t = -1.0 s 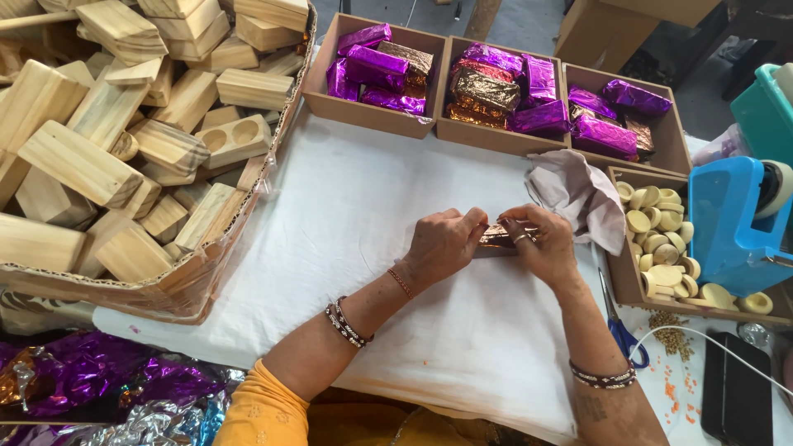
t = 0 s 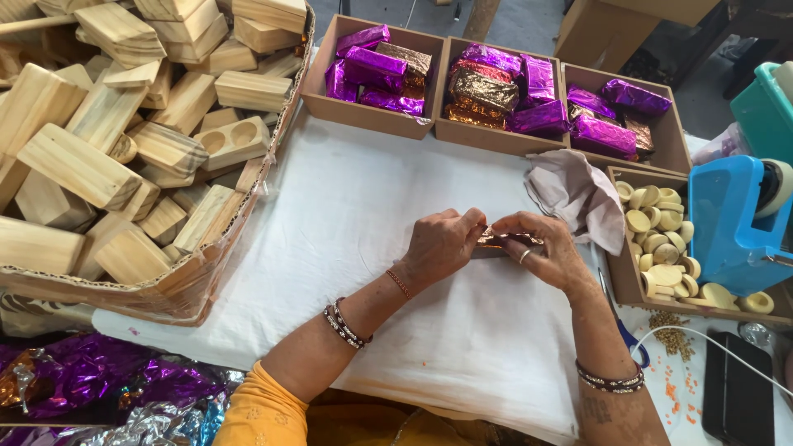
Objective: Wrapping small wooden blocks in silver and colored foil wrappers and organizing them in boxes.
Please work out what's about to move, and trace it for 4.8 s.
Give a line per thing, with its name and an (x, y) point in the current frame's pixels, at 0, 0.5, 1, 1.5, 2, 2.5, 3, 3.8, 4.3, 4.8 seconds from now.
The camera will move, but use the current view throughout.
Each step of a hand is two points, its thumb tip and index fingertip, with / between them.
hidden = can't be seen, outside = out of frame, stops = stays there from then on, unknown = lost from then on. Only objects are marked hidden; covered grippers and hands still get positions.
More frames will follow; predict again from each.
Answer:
block wrapped in copper foil: (498, 242) (497, 240) (493, 239) (485, 244) (483, 243) (482, 239) (484, 240) (488, 237) (497, 223) (500, 199)
left hand: (481, 224)/(478, 225) (483, 225)/(479, 223) (486, 238)/(480, 227) (482, 246)/(481, 227) (483, 245)/(482, 225) (479, 246)/(483, 225) (482, 255)/(485, 216) (479, 256)/(469, 226) (478, 244)/(468, 217) (475, 216)/(471, 202)
right hand: (507, 246)/(498, 228) (500, 229)/(498, 224) (501, 220)/(505, 216) (493, 243)/(492, 231) (492, 250)/(484, 234) (491, 261)/(486, 249) (508, 261)/(494, 241) (516, 237)/(508, 227) (548, 206)/(545, 192) (555, 195)/(544, 182)

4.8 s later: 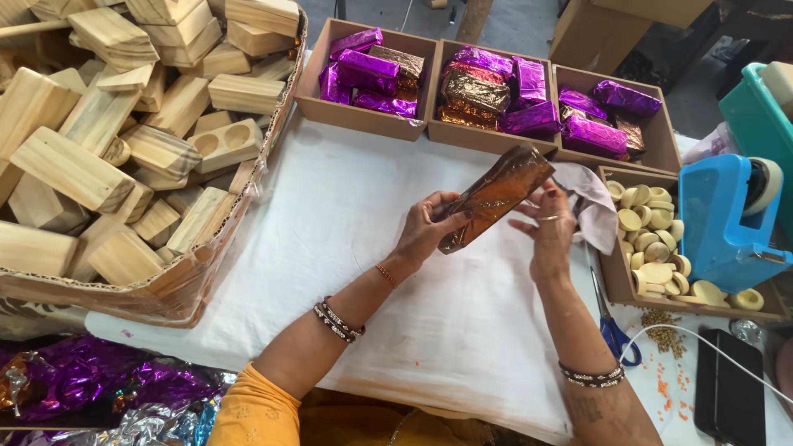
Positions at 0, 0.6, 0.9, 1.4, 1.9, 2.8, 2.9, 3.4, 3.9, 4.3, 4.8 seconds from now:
block wrapped in copper foil: (494, 198) (497, 207) (480, 218) (484, 222) (484, 225) (477, 235) (477, 237) (477, 235) stops
left hand: (469, 215)/(465, 202) (478, 234)/(477, 203) (476, 234)/(471, 193) (479, 231)/(470, 192) (474, 218)/(474, 206) (477, 224)/(480, 213) (477, 225)/(480, 216) (469, 221)/(476, 208) (476, 222)/(482, 210) (473, 220)/(476, 211) (473, 226)/(478, 220)
right hand: (548, 193)/(538, 180) (490, 229)/(505, 204) (480, 243)/(487, 215) (495, 226)/(505, 200) (497, 215)/(506, 203) (490, 225)/(489, 214) (490, 225)/(489, 216) (489, 228)/(487, 210) (491, 224)/(492, 211) (489, 222)/(489, 212) (498, 227)/(496, 215)

